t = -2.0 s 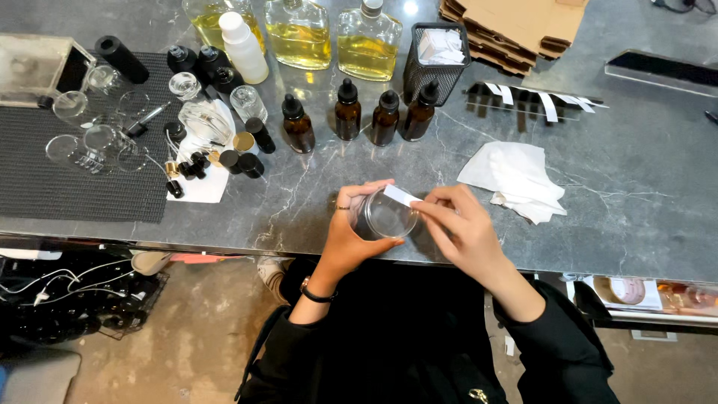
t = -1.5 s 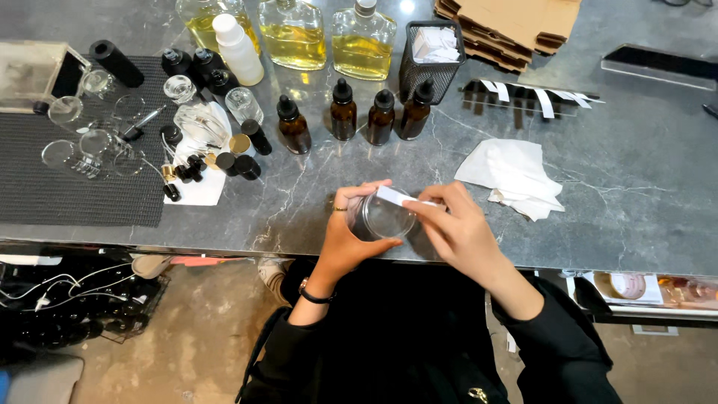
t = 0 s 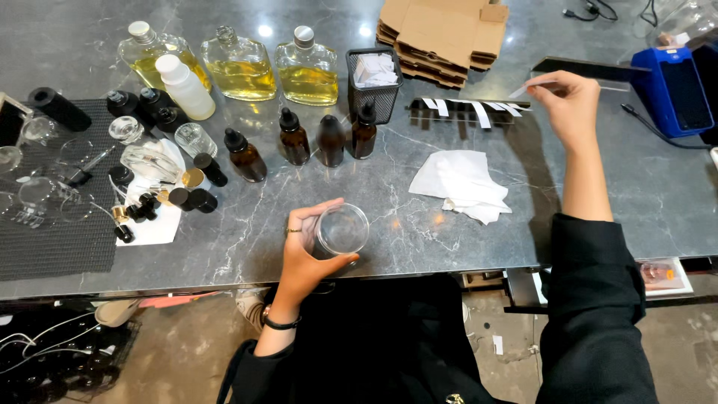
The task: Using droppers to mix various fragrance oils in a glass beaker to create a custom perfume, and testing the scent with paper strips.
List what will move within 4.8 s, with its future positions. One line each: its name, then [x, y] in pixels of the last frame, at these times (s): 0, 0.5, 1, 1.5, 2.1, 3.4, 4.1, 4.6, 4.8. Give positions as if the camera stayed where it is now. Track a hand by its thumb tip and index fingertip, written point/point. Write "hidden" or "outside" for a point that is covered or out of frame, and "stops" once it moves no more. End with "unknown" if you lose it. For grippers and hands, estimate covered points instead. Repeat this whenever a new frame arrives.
clear glass beaker: [341, 230] [341, 227] [341, 227] [338, 227] [328, 232] [319, 245] [324, 239] [323, 243] [315, 240]
white paper scent strip: [523, 89] [527, 101] [524, 116] stops
white tissue: [461, 184] [461, 184] [461, 184] [461, 184] [437, 174] [318, 225] [331, 214] [311, 223] [331, 227]
left hand: [357, 257]/[326, 212] [357, 253]/[326, 208] [357, 254]/[324, 209] [355, 252]/[322, 209] [350, 257]/[314, 211] [343, 266]/[315, 211] [347, 268]/[320, 210] [347, 277]/[329, 224] [338, 271]/[317, 210]
right hand: [531, 87]/[529, 83] [533, 98]/[532, 96] [534, 109]/[521, 105] [551, 125]/[519, 104] [430, 208]/[423, 179] [350, 242]/[319, 229] [347, 227]/[325, 211] [337, 232]/[305, 218] [344, 238]/[321, 216]

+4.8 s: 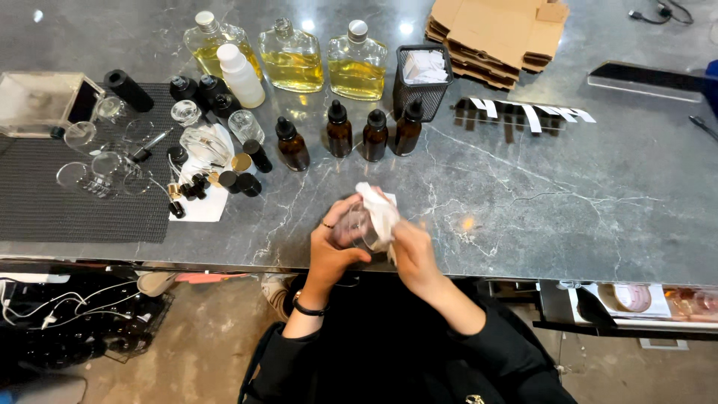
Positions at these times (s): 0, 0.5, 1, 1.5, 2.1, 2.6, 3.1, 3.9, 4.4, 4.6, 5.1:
clear glass beaker: [357, 228] [367, 236] [372, 246] [371, 226] [382, 219] stops
white tissue: [380, 214] [370, 200] [358, 220] [437, 185] [502, 199] stops
amber glass bottle: [339, 137] [339, 137] [339, 137] [339, 137] [339, 137] [339, 137] [336, 143] [370, 211] [374, 214] [366, 212] [355, 212]
black-capped glass dropper: [337, 112] [337, 112] [337, 112] [337, 112] [337, 112] [337, 112] [336, 121] [417, 196] [418, 199] [436, 191] [456, 189]
left hand: [378, 260]/[361, 199] [377, 275]/[367, 209] [380, 272]/[368, 226] [391, 259]/[368, 202] [402, 244]/[377, 193] [398, 233]/[373, 190] [403, 235]/[357, 180] [368, 219]/[360, 195] [370, 224]/[365, 199] [366, 221]/[361, 197] [352, 222]/[346, 198]
right hand: [389, 227]/[368, 204] [391, 221]/[367, 196] [379, 233]/[357, 212] [461, 199]/[451, 187] [440, 112]/[433, 96] [333, 120]/[325, 87] [339, 139]/[339, 121] [419, 207]/[417, 182] [429, 196]/[427, 179] [448, 190]/[451, 178] [471, 187]/[473, 179]

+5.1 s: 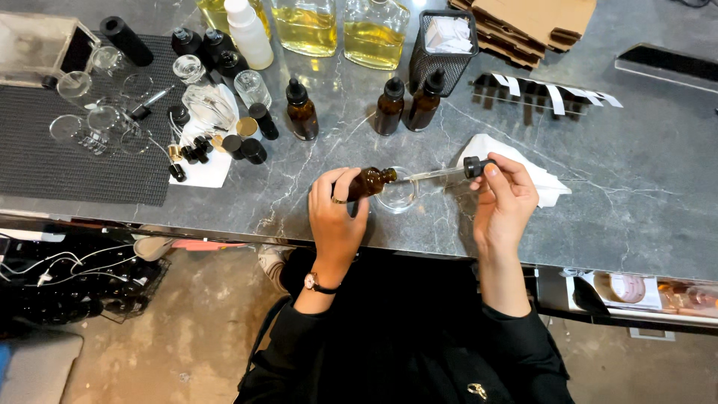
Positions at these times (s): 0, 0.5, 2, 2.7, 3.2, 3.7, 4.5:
amber glass bottle: [366, 184] [355, 180] [358, 123] [352, 106] stops
amber glass bottle: [388, 113] [388, 113] [387, 114] [388, 124] [400, 166] [399, 175] [362, 172]
black-capped glass dropper: [472, 167] [464, 170] [359, 94] [353, 77] stops
black-capped glass dropper: [394, 88] [394, 88] [395, 85] [419, 103] [445, 156] [443, 167] [472, 173]
left hand: [361, 195]/[358, 170] [362, 191]/[344, 166] [371, 139]/[347, 110] [361, 139]/[328, 91] [399, 181]/[392, 148] [388, 183]/[390, 162] [360, 184]/[356, 158]
right hand: [487, 166]/[490, 158] [479, 168]/[483, 160] [394, 100]/[392, 61] [399, 111]/[405, 91] [448, 158]/[439, 130] [452, 166]/[463, 159] [488, 173]/[492, 165]

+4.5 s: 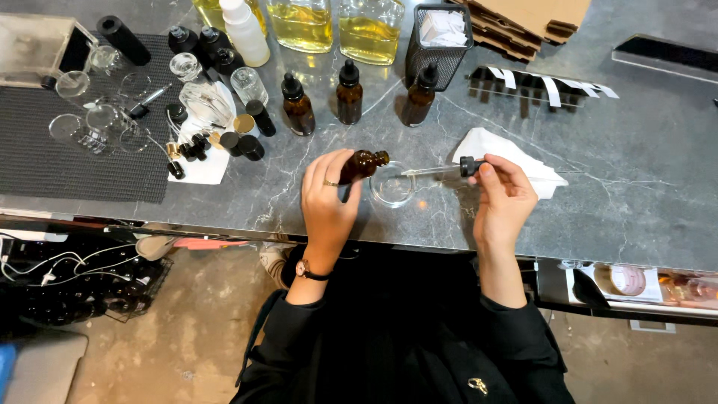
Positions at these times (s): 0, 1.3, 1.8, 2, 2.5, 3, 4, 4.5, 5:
amber glass bottle: [359, 166] [345, 167] [350, 167] [352, 167] [356, 169] [378, 113] [378, 98] stops
amber glass bottle: [298, 113] [298, 113] [298, 113] [298, 113] [298, 113] [298, 113] [321, 127] [372, 181] [375, 192]
black-capped glass dropper: [469, 166] [464, 169] [471, 154] [461, 139] [383, 150] [387, 96] [381, 69] stops
black-capped glass dropper: [291, 85] [291, 85] [291, 85] [291, 85] [291, 85] [291, 85] [342, 110] [416, 177] [419, 189]
left hand: [357, 178]/[353, 152] [358, 176]/[337, 152] [361, 178]/[342, 153] [362, 178]/[345, 153] [368, 180]/[352, 153] [324, 144]/[289, 112] [338, 132]/[316, 103] [379, 186]/[366, 159] [381, 194]/[364, 173]
right hand: [485, 165]/[489, 158] [478, 166]/[483, 159] [486, 152]/[492, 145] [478, 138]/[484, 129] [373, 163]/[382, 123] [369, 127]/[374, 46] [379, 103]/[385, 62] [429, 182]/[430, 163] [434, 186]/[432, 179]

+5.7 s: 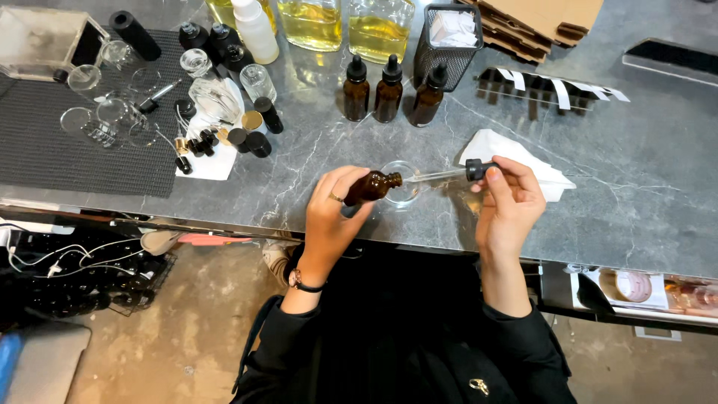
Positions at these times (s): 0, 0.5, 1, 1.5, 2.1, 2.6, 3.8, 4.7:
amber glass bottle: [368, 187] [340, 179] [343, 179] [347, 180] [338, 132] [321, 92] [319, 88] [321, 94]
black-capped glass dropper: [476, 169] [469, 179] [467, 179] [464, 158] [339, 104] [320, 65] stops
white paper scent strip: hidden hidden hidden hidden hidden hidden [462, 29] [430, 256]
left hand: [372, 198]/[369, 173] [357, 185]/[338, 160] unknown
right hand: [489, 168]/[495, 161] [482, 177]/[487, 170] [479, 178]/[485, 171] [483, 157]/[489, 147] [439, 102]/[437, 77] [434, 24]/[430, 16] [497, 51]/[498, 34] [438, 257]/[427, 247]

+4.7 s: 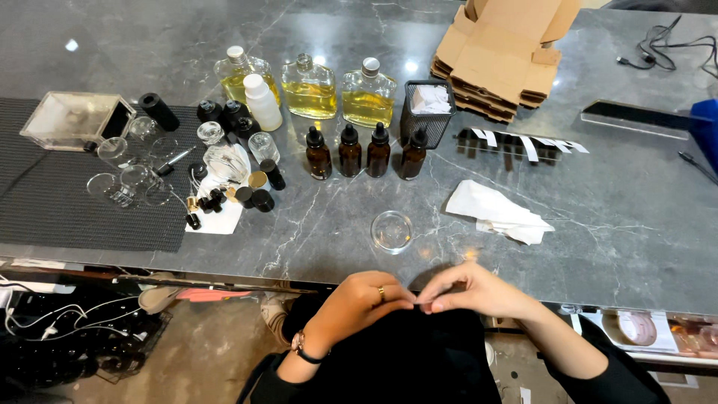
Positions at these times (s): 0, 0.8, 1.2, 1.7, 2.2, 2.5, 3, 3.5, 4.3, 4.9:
clear glass beaker: [392, 231] [392, 231] [389, 232] [380, 229] [380, 231] [376, 230] [375, 233] [371, 230] stops
white paper scent strip: [420, 304] [417, 232] [400, 237] [402, 236] [401, 221] [400, 231] [397, 223] [389, 222] [390, 241] [387, 231]
left hand: [408, 298]/[409, 297] [403, 266]/[368, 212] [404, 256]/[376, 215] [396, 257]/[372, 210] [396, 259]/[372, 213] [393, 256]/[367, 211] [393, 255]/[366, 213] stops
right hand: [428, 305]/[417, 296] [428, 246]/[426, 233] [415, 243]/[408, 239] [419, 244]/[404, 242] [421, 237]/[408, 230] [417, 244]/[406, 237] [415, 236]/[405, 231] [410, 237]/[399, 229] [407, 252]/[397, 247] [408, 242]/[398, 240]

